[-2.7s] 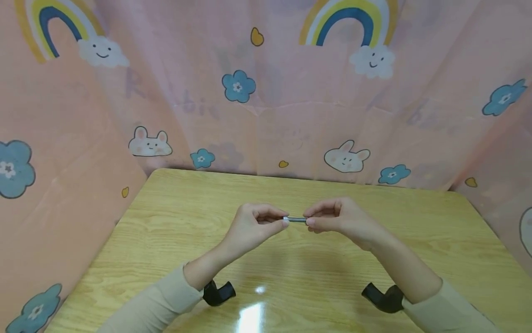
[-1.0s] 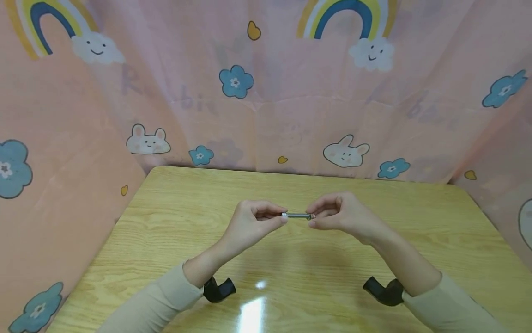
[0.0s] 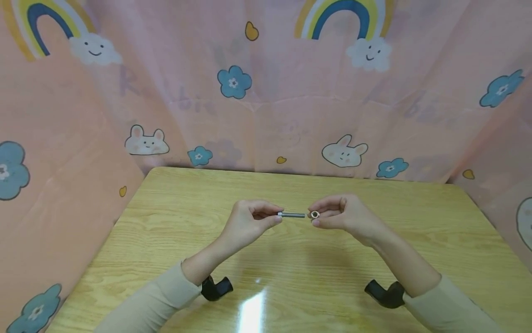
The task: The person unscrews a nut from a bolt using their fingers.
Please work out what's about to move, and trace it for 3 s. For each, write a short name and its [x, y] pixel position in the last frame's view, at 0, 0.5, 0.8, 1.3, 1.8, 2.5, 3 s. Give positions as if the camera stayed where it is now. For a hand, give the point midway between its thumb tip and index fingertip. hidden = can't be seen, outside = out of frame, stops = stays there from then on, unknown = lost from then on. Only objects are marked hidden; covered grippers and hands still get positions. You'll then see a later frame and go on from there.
silver metal bolt: [291, 215] [291, 215] [288, 217] [288, 223] [286, 231] [288, 243] [287, 244]
silver hex nut: [314, 215] [315, 217] [317, 220] [316, 229] [311, 237] [311, 243] [313, 246]
left hand: [290, 215] [291, 214] [289, 216] [288, 221] [288, 228] [291, 242] [289, 245]
right hand: [317, 215] [319, 219] [321, 222] [320, 232] [316, 237] [315, 245] [318, 248]

